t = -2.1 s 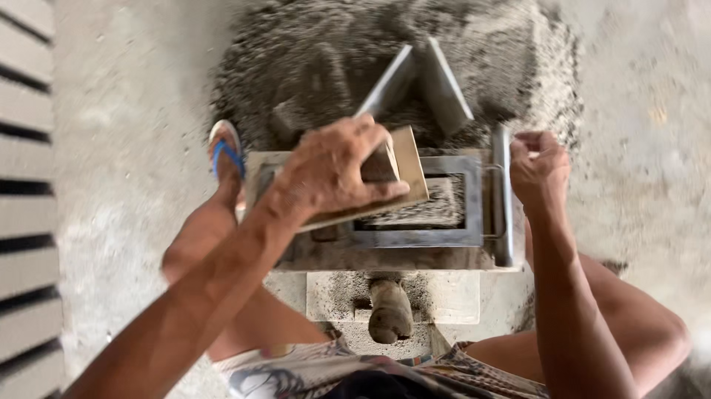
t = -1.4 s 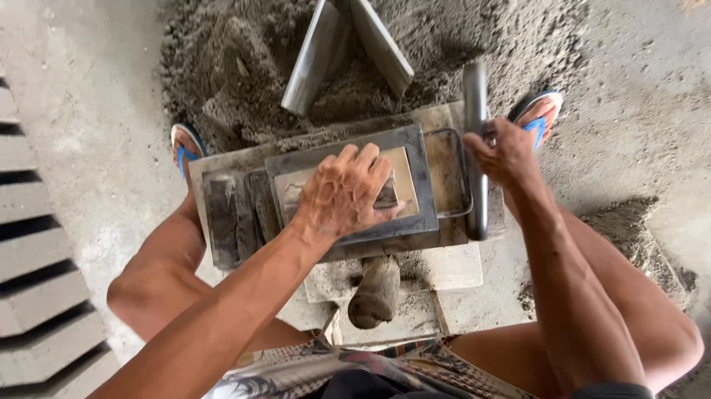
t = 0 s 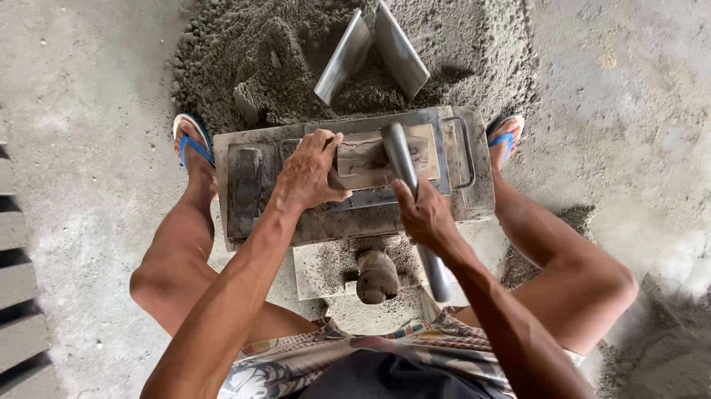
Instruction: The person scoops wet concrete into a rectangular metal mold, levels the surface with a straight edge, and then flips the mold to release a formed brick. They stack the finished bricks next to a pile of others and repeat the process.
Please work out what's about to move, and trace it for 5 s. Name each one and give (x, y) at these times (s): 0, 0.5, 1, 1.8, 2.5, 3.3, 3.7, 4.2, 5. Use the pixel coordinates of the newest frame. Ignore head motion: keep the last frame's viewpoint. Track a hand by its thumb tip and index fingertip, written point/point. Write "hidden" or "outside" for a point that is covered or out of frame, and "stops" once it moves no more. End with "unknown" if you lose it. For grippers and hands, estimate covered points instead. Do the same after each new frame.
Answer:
wooden tamper block: (381, 157) (382, 161) (374, 157) (379, 165) (384, 151) (412, 145) (270, 159) (143, 348) outside
steel pipe: (416, 211) (432, 212) (450, 113) (424, 177) (402, 194) (462, 147) stops
left hand: (345, 201)/(339, 143) (344, 201)/(339, 144) (344, 198)/(336, 142) (345, 201)/(335, 145) (343, 197)/(334, 141) (395, 180)/(398, 145) (285, 183)/(270, 133) (206, 324)/(177, 320) outside
right hand: (400, 182)/(403, 198) (407, 176)/(412, 204) (443, 132)/(431, 140) (415, 145)/(406, 182) (401, 183)/(388, 201) (439, 162)/(422, 141) (289, 164)/(284, 114) (183, 338)/(164, 313) (179, 396)/(175, 387)

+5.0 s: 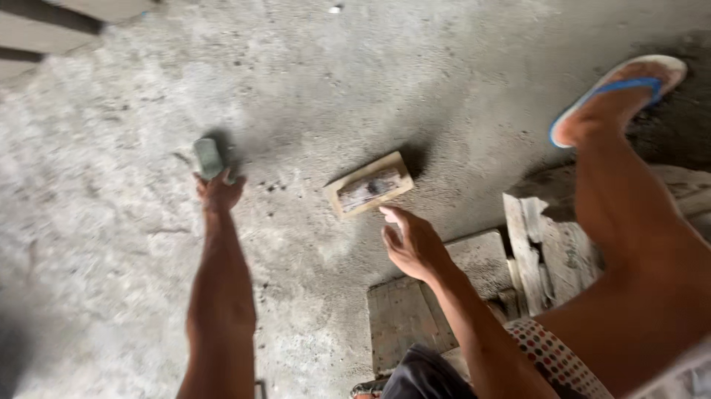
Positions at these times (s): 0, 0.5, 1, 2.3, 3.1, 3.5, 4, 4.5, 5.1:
wooden tamper block: (370, 186) (370, 186) (388, 174) outside outside outside outside (549, 146) (302, 155)
green scrub brush: (209, 157) (393, 181) (565, 185) outside outside hidden outside (640, 237) (318, 185)
left hand: (248, 177)/(231, 169) (390, 248)/(395, 237) (380, 183)/(371, 154) outside outside outside outside (563, 96)/(538, 37) (324, 162)/(315, 134)
right hand: (386, 236)/(378, 212) (374, 197)/(380, 193) (539, 145)/(545, 124) outside outside outside outside (587, 169)/(583, 163) (361, 198)/(380, 187)

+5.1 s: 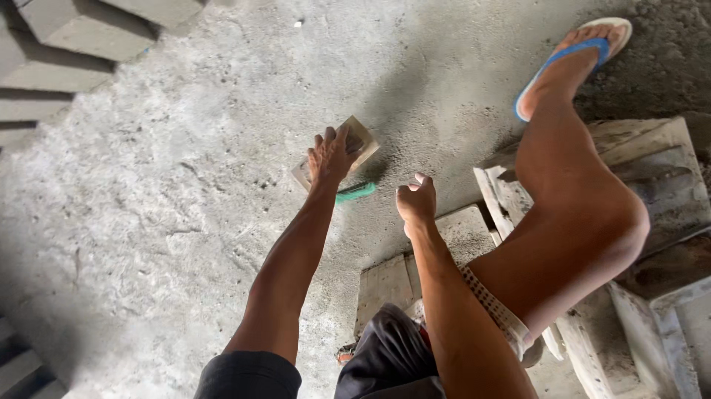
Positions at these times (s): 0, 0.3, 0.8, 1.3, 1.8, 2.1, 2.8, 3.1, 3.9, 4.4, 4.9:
wooden tamper block: (339, 155) (352, 140) hidden hidden hidden hidden hidden hidden hidden hidden hidden
left hand: (360, 161)/(348, 133) (393, 126)/(388, 93) outside outside outside outside outside outside outside outside outside
right hand: (402, 194)/(419, 180) (433, 165)/(448, 149) outside outside outside outside outside outside outside outside outside

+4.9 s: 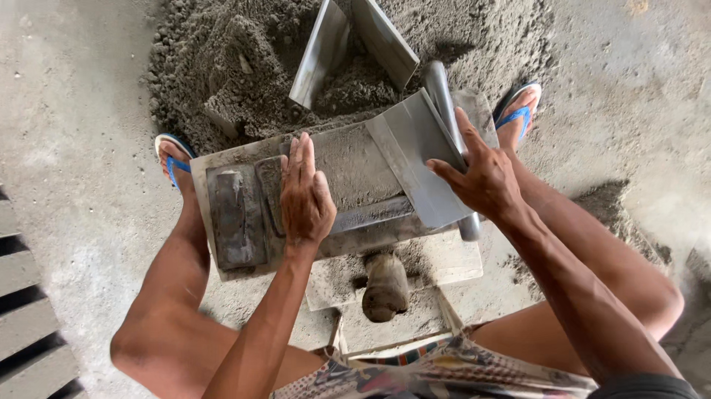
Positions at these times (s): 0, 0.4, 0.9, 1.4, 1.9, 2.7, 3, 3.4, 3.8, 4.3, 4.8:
steel pipe: (450, 139) (450, 139) (450, 139) (450, 139) (450, 139) (450, 139) (450, 139) (450, 139) (450, 139) (450, 139) (459, 159)
flat metal scraper: (422, 158) (403, 93) (419, 156) (404, 177) (430, 103) outside (670, 292) hidden hidden hidden hidden
dark metal press plate with handle: (235, 217) (235, 217) (235, 217) (235, 217) (235, 217) (235, 217) (235, 217) (235, 217) (235, 217) (231, 225) (383, 181)
left hand: (318, 179)/(312, 145) (316, 178)/(311, 144) (268, 194)/(268, 152) (316, 186)/(310, 153) (318, 186)/(313, 151) outside outside (623, 208)/(628, 191) (296, 189)/(294, 171) (243, 212)/(211, 224) (405, 208)/(382, 172)
right hand: (436, 169)/(459, 115) (414, 104)/(422, 96) (425, 164)/(449, 155) (414, 188)/(445, 195) (444, 115)/(464, 123) outside (657, 311)/(681, 294) outside/(708, 211) (388, 204)/(378, 204) (451, 178)/(452, 169) (488, 171)/(482, 181)

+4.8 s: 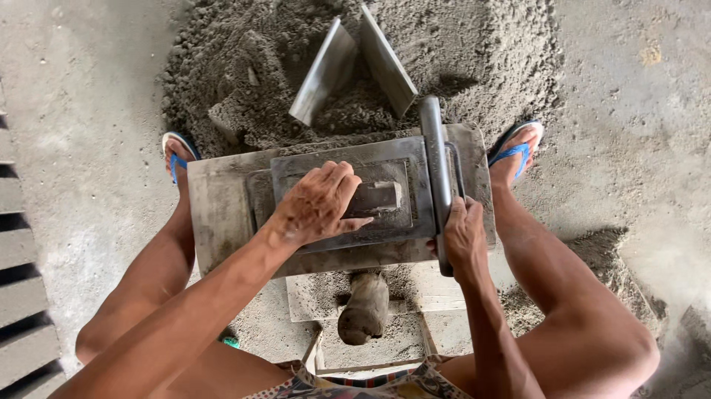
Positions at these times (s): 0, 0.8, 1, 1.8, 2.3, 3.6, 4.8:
steel pipe: (439, 185) (448, 229) (438, 215) (360, 235) (362, 226) (418, 247) (466, 191)
dark metal press plate with handle: (355, 199) (355, 191) (354, 192) (329, 206) (332, 207) (349, 203) (359, 210)
left hand: (371, 229)/(353, 191) (387, 213)/(366, 171) (385, 209)/(372, 164) (332, 247)/(310, 182) (334, 246)/(313, 181) (327, 216)/(300, 172) (256, 222)/(271, 235)
right hand: (460, 202)/(457, 210) (466, 220)/(471, 205) (433, 217)/(441, 195) (339, 207)/(341, 236) (348, 217)/(358, 227) (410, 218)/(401, 243) (408, 129)/(404, 131)

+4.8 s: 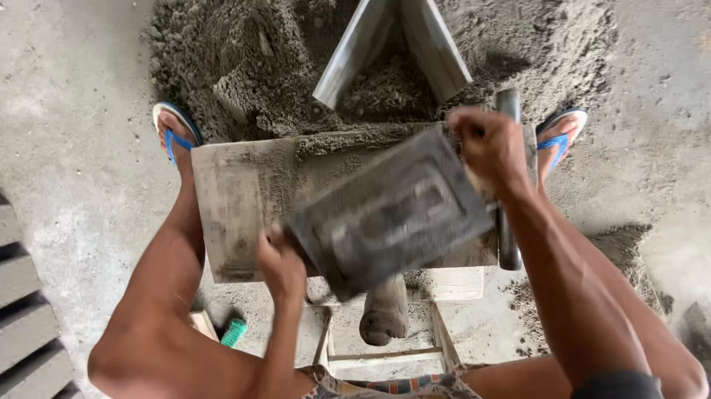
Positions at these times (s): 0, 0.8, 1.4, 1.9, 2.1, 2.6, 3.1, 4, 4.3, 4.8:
dark metal press plate with handle: (389, 216) (401, 355) (392, 377) (387, 319) (385, 316) (357, 283) (245, 200) (235, 216) (235, 216) hidden
rectangular metal mold with handles: (389, 213) (403, 383) (387, 292) outside outside outside outside outside outside hidden
molded concrete brick: hidden hidden (386, 339) (386, 339) (386, 339) (386, 339) (386, 339) (398, 331) (378, 284) hidden
left hand: (273, 230)/(288, 240) (301, 322)/(306, 330) (324, 278)/(320, 290) outside/(411, 362) outside/(415, 361) (377, 348)/(359, 312) (246, 222)/(221, 219) (319, 322)/(327, 307) (244, 279)/(296, 250) unknown
right hand: (454, 126)/(448, 128) (519, 312)/(496, 317) (462, 272)/(464, 271) outside/(469, 390) outside/(478, 392) (417, 375)/(423, 340) (242, 211)/(227, 192) (464, 307)/(441, 313) (454, 240)/(420, 266) unknown

